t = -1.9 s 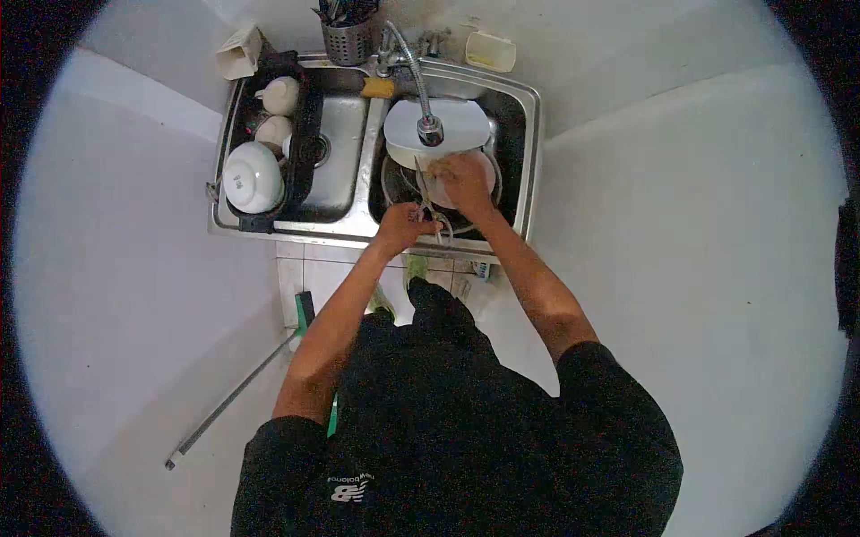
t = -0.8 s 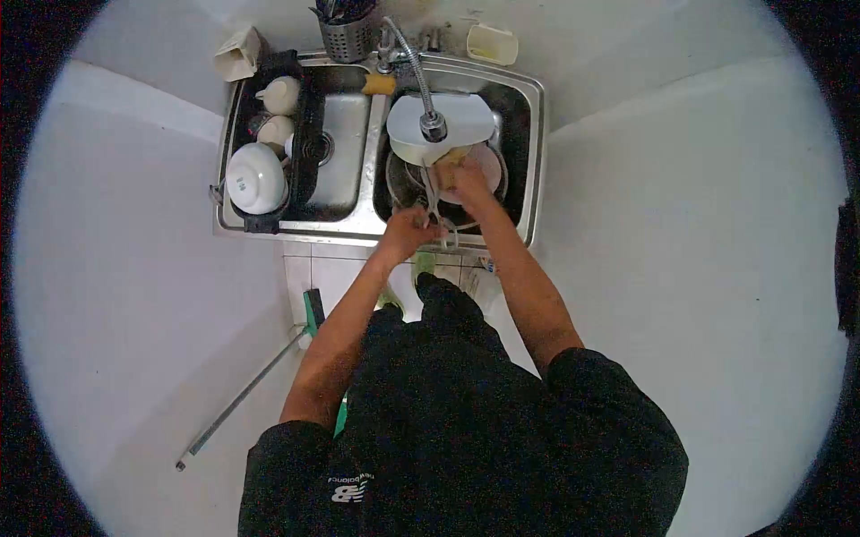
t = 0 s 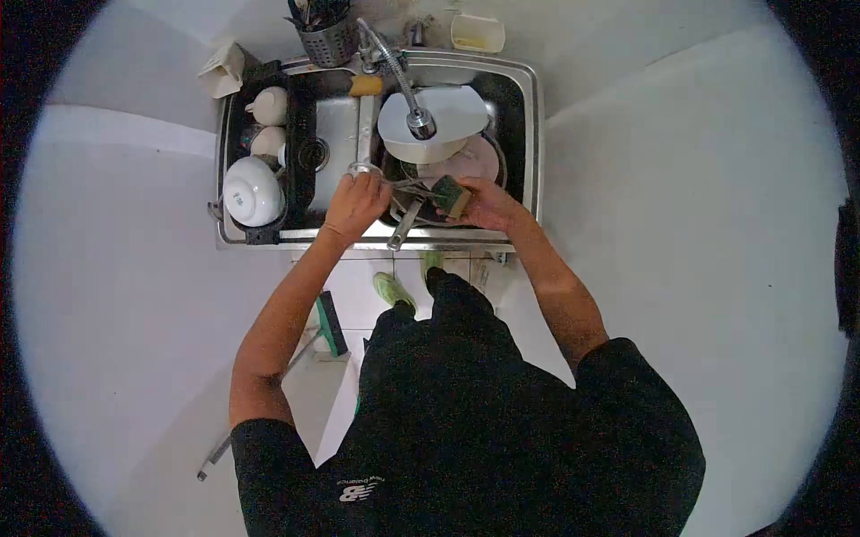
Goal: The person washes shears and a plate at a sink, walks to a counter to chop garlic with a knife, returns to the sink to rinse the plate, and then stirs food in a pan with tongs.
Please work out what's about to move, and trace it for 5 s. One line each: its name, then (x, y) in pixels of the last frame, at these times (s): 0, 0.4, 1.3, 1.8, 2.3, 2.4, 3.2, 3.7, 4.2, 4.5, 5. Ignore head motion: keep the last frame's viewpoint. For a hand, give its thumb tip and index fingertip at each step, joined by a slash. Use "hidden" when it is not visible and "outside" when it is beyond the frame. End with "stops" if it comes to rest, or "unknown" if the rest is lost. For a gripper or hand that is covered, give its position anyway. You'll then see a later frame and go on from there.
metal kitchen shears: (396, 185) (389, 176) (378, 173) (394, 190) (404, 191) (407, 188) (393, 180) (434, 164) (439, 176) (433, 178) (406, 189)
yellow and green sponge: (450, 197) (413, 204) (458, 181) (437, 176) (430, 185) (445, 185) (456, 127) (471, 37) stops
left hand: (377, 192)/(380, 182) (367, 184)/(368, 174) (357, 183)/(356, 178) (370, 192)/(369, 185) (381, 190)/(384, 180) (385, 190)/(389, 180) (409, 197)/(388, 199) (446, 167)/(439, 165) (445, 181)/(438, 182) (448, 187)/(432, 188) (419, 202)/(415, 198)
right hand: (461, 172)/(442, 180) (437, 191)/(418, 193) (450, 172)/(454, 172) (429, 172)/(433, 172) (423, 191)/(417, 201) (440, 188)/(441, 191) (449, 129)/(447, 126) (472, 53)/(483, 55) (432, 152)/(430, 154) (438, 152)/(436, 147) (431, 136)/(424, 135)

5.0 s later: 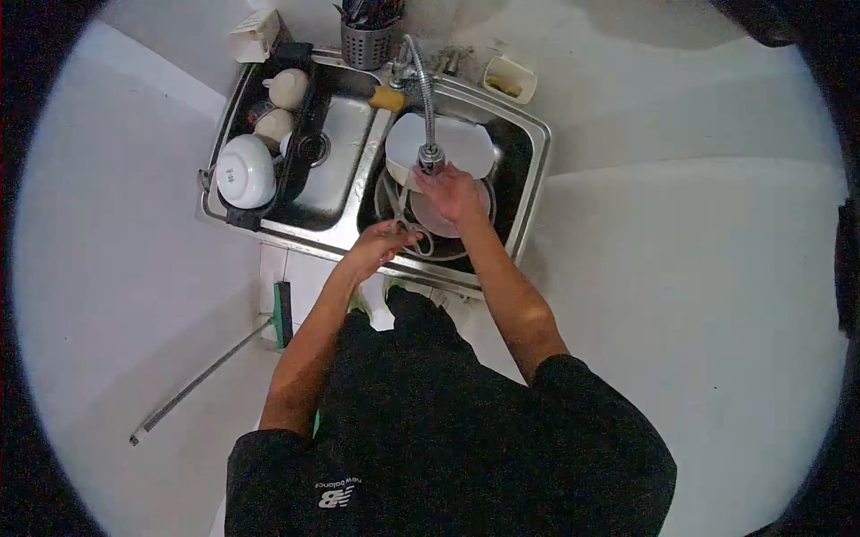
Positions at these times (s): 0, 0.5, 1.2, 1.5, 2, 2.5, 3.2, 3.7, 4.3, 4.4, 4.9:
metal kitchen shears: (402, 219) (424, 213) (445, 206) (430, 193) (450, 190) (436, 209) (401, 211) (427, 205) (431, 178) (432, 177) (431, 211)
left hand: (410, 235)/(408, 230) (437, 223)/(427, 219) (452, 223)/(450, 211) (441, 206)/(440, 202) (443, 185)/(445, 199) (439, 182)/(436, 189) (400, 194)/(413, 197) (426, 187)/(438, 193) (423, 164)/(434, 164) (427, 166)/(437, 167) (426, 192)/(438, 192)
right hand: (436, 169)/(429, 165) (458, 153)/(438, 148) (441, 181)/(438, 188) (434, 196)/(436, 202) (449, 196)/(453, 201) (438, 195)/(448, 191) (442, 165)/(430, 156) (472, 148)/(440, 154) (473, 144)/(444, 145) (470, 152)/(450, 153) (449, 158)/(436, 160)

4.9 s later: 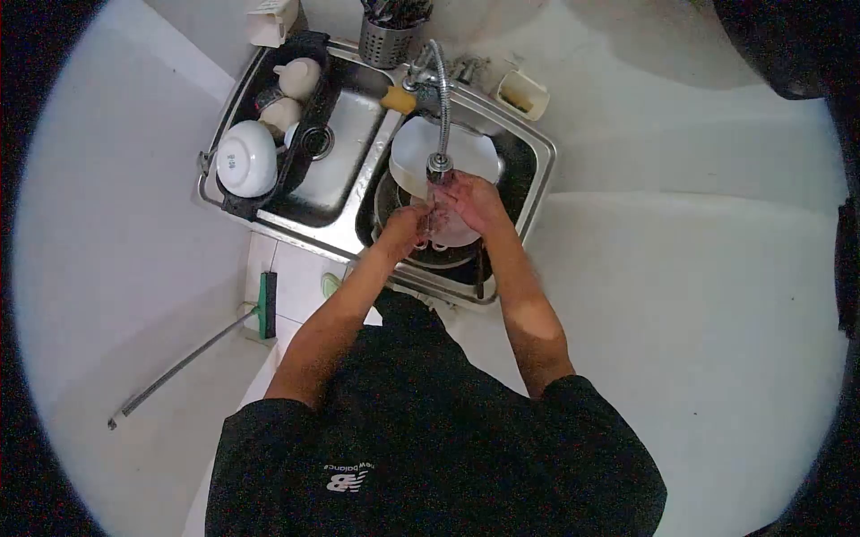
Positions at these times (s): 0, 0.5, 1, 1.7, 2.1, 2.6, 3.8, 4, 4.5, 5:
metal kitchen shears: (431, 219) (431, 204) (387, 209) (437, 214) (402, 220) (417, 232) (331, 506) (320, 529) outside outside
left hand: (428, 199)/(439, 200) (430, 191)/(438, 195) (391, 201)/(391, 196) (438, 204)/(446, 209) (398, 207)/(403, 213) (421, 211)/(428, 213) (396, 451)/(418, 460) (393, 508)/(408, 512) (370, 501)/(375, 498) outside
right hand: (456, 168)/(441, 168) (454, 94)/(457, 80) (456, 118)/(455, 101) (444, 91)/(439, 98) (462, 66)/(452, 75) (419, 259)/(439, 247) (324, 506)/(318, 501) (315, 529)/(310, 523) outside/(295, 536) outside

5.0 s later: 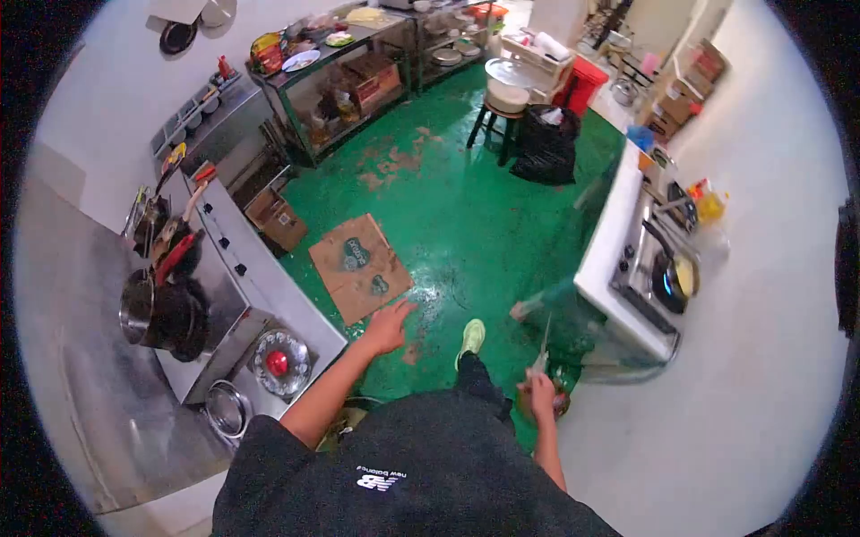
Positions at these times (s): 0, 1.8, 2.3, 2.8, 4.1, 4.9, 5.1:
metal kitchen shears: (542, 354) (319, 32) hidden hidden hidden hidden hidden
left hand: (399, 323)/(412, 301) (341, 140)/(346, 143) (301, 107)/(306, 111) (307, 100)/(309, 109) (386, 13)/(382, 14) (391, 17)/(390, 18) (392, 16)/(391, 18)
right hand: (532, 370)/(525, 372) (320, 31)/(326, 32) (313, 44)/(312, 42) (353, 39)/(355, 38) (401, 15)/(403, 13) stops

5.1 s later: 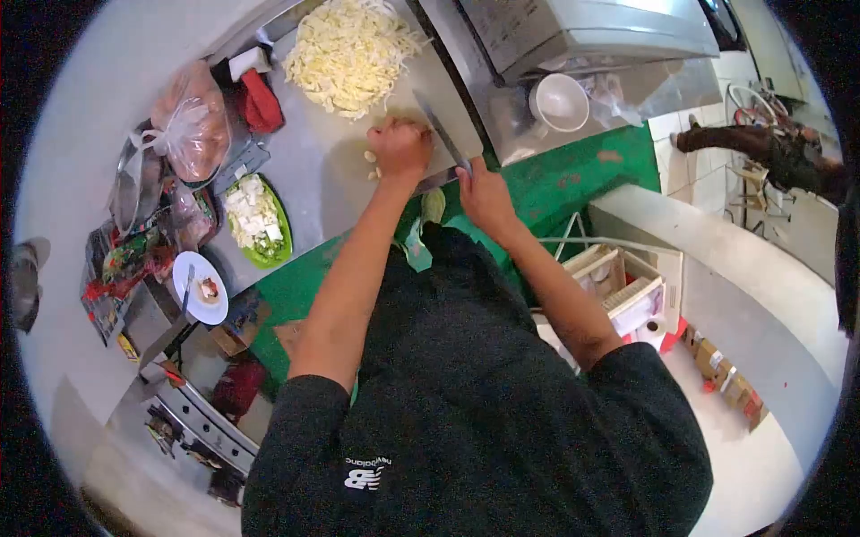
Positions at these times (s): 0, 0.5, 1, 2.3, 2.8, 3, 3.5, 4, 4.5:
kitchen knife: (443, 134) (454, 157) (454, 164) (449, 155) (446, 157) (444, 162) (444, 157) (447, 133) (441, 136)
left hand: (426, 129)/(421, 130) (431, 143)/(427, 139) (433, 146)/(428, 146) (432, 147)/(425, 148) (432, 147)/(425, 148) (432, 146)/(425, 147) (431, 144)/(427, 146) (430, 138)/(429, 136) (418, 102)/(412, 88)
right hand: (461, 167)/(473, 162) (462, 176)/(476, 175) (461, 180)/(472, 182) (456, 175)/(468, 175) (454, 173)/(466, 174) (452, 172)/(463, 172) (458, 169)/(465, 166) (465, 162)/(474, 165) (460, 169)/(475, 161)

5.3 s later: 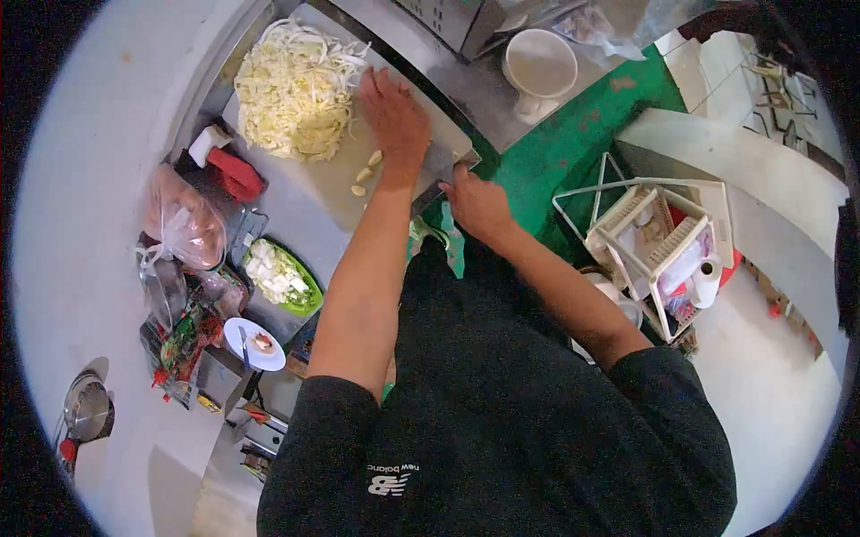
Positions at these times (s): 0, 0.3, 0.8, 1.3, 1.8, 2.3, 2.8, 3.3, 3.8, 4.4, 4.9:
kitchen knife: (435, 166) (438, 170) (437, 171) (429, 163) (413, 171) (429, 182) (453, 152) (443, 150) (430, 151) (454, 139) (433, 172)
crushed garlic clove: hidden hidden hidden hidden hidden hidden (450, 138) (437, 134) (419, 136) (398, 137) (398, 137)
left hand: (402, 82)/(384, 65) (405, 82)/(383, 62) (407, 80)/(381, 66) (373, 106)/(353, 90) (407, 167)/(403, 158) (377, 133)/(373, 130) (373, 151)/(371, 135) (406, 162)/(408, 137) (411, 169)/(403, 138) (371, 174)/(363, 160) (329, 206)/(320, 202)
right hand: (444, 182)/(462, 173) (439, 182)/(464, 185) (437, 179)/(467, 191) (441, 188)/(471, 191) (438, 206)/(462, 202) (451, 212)/(474, 208) (494, 170)/(489, 198) (481, 167)/(467, 191) (466, 167)/(455, 190) (482, 172)/(473, 183) (453, 197)/(459, 198)

